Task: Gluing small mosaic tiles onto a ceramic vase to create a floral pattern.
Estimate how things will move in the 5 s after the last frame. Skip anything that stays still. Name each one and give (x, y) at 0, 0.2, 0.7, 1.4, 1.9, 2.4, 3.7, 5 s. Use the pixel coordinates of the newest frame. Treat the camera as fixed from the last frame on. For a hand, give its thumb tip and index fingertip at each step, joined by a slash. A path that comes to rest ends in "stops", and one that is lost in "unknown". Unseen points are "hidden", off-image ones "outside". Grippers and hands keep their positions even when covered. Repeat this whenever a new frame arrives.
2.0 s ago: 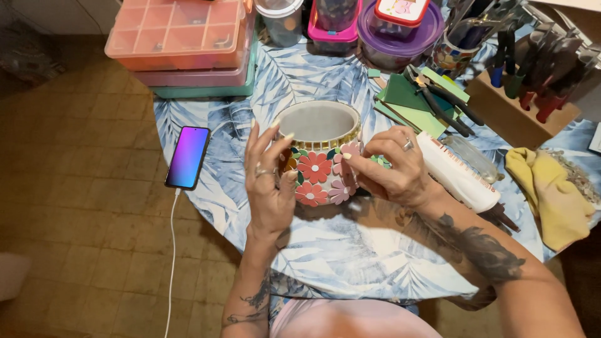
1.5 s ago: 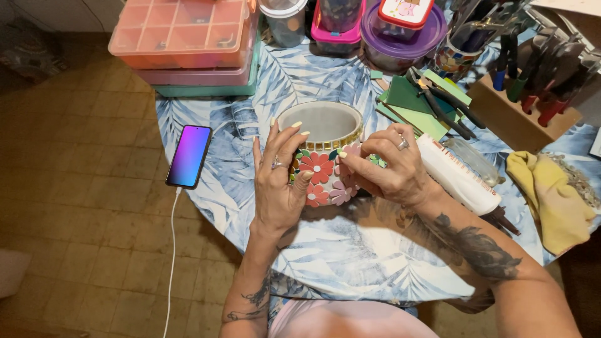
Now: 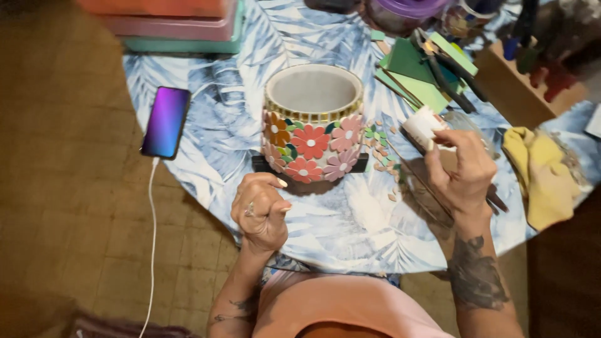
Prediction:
white glue bottle with brown nozzle: (441, 146) (441, 146) (441, 146) (441, 146) (441, 146) (441, 146) (446, 150) (560, 199)
small green leaf-shaped mosaic tile: hidden hidden hidden hidden hidden (390, 174) (369, 215) (389, 218)
left hand: (283, 203)/(280, 206) (298, 194)/(295, 190) (344, 228)/(345, 223) (346, 225)/(351, 217) (346, 226)/(351, 219) (363, 209)/(369, 202) (365, 219)/(364, 213) (386, 214)/(381, 218)
right hand: (436, 143)/(440, 134) (436, 148)/(436, 137) (395, 144)/(390, 132) (369, 129)/(372, 130) (385, 130)/(386, 125) (391, 178)/(424, 174) (434, 164)/(460, 135) (557, 233)/(567, 162)

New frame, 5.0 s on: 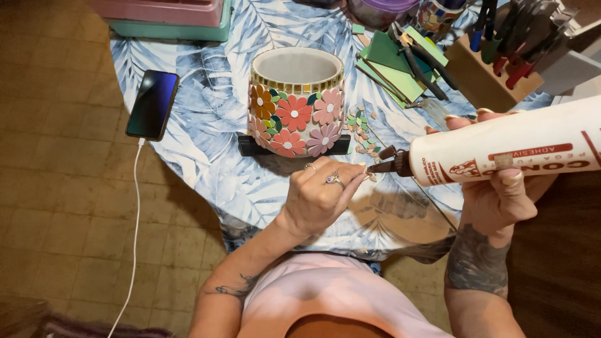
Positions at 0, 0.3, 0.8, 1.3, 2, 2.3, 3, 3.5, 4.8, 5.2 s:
white glue bottle with brown nozzle: (512, 146) (514, 148) (516, 152) (420, 127) stops
small green leaf-shaped mosaic tile: (366, 173) (368, 173) (369, 173) (357, 167) (347, 166) (339, 163) (299, 99) (292, 95) stops
left hand: (363, 169)/(359, 173) (365, 170)/(360, 173) (365, 170)/(361, 174) (349, 169)/(359, 174) (341, 166)/(345, 177) (335, 165)/(335, 177) (293, 139)/(275, 105) (304, 137)/(276, 89) (309, 142)/(281, 90) (309, 141)/(281, 90)
right hand: (509, 173)/(517, 115) (510, 174)/(504, 119) (506, 180)/(514, 122) (416, 139)/(432, 110) (353, 168)/(349, 168) (343, 164)/(340, 164) (307, 101)/(304, 99) (296, 99)/(296, 97) (307, 99)/(311, 89) (303, 96)/(306, 94)

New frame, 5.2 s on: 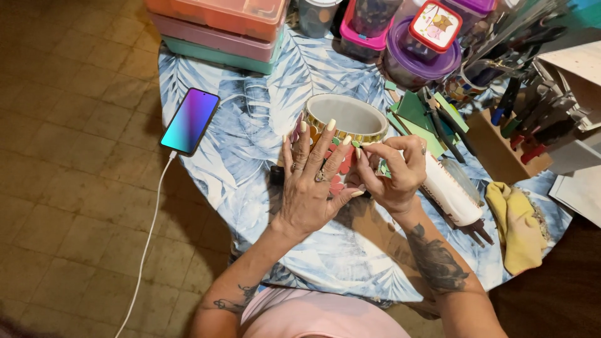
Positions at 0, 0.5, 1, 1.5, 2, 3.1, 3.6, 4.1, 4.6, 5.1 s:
left hand: (364, 190)/(349, 140) (364, 190)/(349, 140) (365, 190)/(348, 141) (366, 190)/(349, 147) (367, 189)/(349, 149) (367, 190)/(345, 149) (369, 190)/(350, 149) (342, 154)/(349, 120) (345, 153)/(346, 141) (345, 150)/(345, 140)
right hand: (362, 147)/(368, 147) (362, 148)/(367, 148) (366, 147)/(366, 148) (362, 148)/(365, 147) (366, 147)/(366, 146) (364, 147)/(366, 146) (365, 147)/(372, 145) (370, 149)/(378, 122) (361, 151)/(361, 136) (358, 150)/(360, 140)

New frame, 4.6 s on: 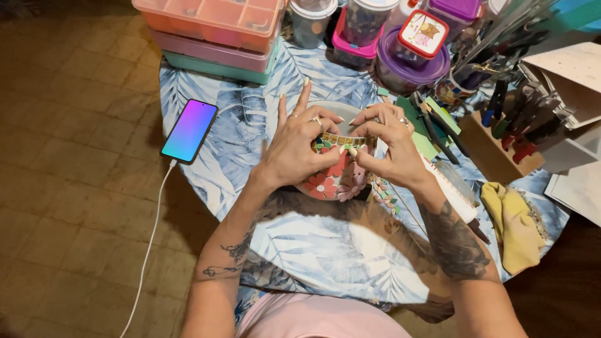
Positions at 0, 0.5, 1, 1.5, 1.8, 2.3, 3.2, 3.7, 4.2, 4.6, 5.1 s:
left hand: (337, 155)/(337, 143) (337, 152)/(336, 142) (338, 152)/(337, 142) (339, 152)/(338, 143) (339, 151)/(338, 143) (339, 151)/(338, 143) (333, 148)/(338, 142) (336, 147)/(338, 143) (340, 148)/(339, 141) (349, 151)/(346, 141) (352, 147)/(346, 143)
right hand: (353, 153)/(352, 139) (349, 152)/(351, 142) (352, 152)/(351, 143) (352, 152)/(351, 144) (353, 152)/(351, 144) (353, 150)/(351, 144) (346, 146)/(354, 141) (346, 145)/(357, 140) (345, 147)/(357, 142) (365, 133)/(353, 140) (369, 135)/(360, 143)

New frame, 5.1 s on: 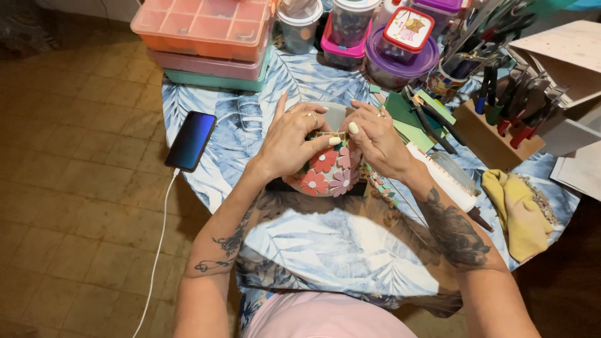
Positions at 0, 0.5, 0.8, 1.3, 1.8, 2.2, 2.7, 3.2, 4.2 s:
left hand: (336, 140)/(331, 137) (341, 147)/(338, 123) (349, 148)/(332, 98) (225, 256)/(279, 224) outside/(374, 326) outside outside (310, 334)/outside (375, 321)/(376, 275)
right hand: (351, 127)/(345, 136) (352, 124)/(342, 126) (371, 118)/(355, 110) (396, 169)/(388, 154) (347, 318)/(324, 302) outside outside outside/(335, 333) (359, 316)/(350, 297)

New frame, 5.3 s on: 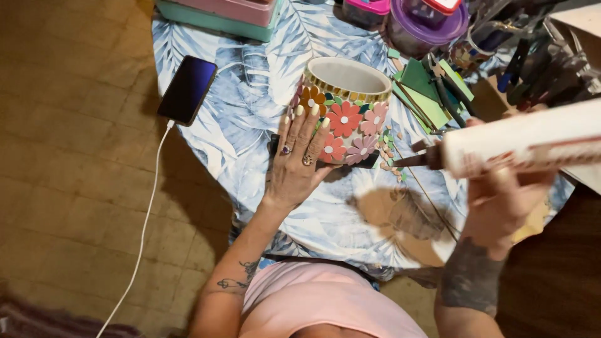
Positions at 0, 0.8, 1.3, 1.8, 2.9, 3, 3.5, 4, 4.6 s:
white glue bottle with brown nozzle: (531, 141) (458, 188) (458, 194) (442, 200) (432, 218) (427, 216) (426, 217) (438, 213) (430, 140)
left hand: (341, 165)/(326, 125) (326, 157)/(319, 125) (311, 163)/(320, 124) (333, 159)/(319, 125) (334, 159)/(320, 123) (332, 161)/(321, 125) (321, 152)/(317, 124) (325, 155)/(319, 125) (346, 167)/(332, 124)
right hand: (493, 166)/(549, 115) (422, 194)/(428, 135) (431, 196)/(420, 142) (384, 191)/(417, 159) (388, 207)/(429, 191) (382, 205)/(428, 193) (367, 191)/(417, 168) (378, 188)/(427, 152) (458, 135)/(424, 126)

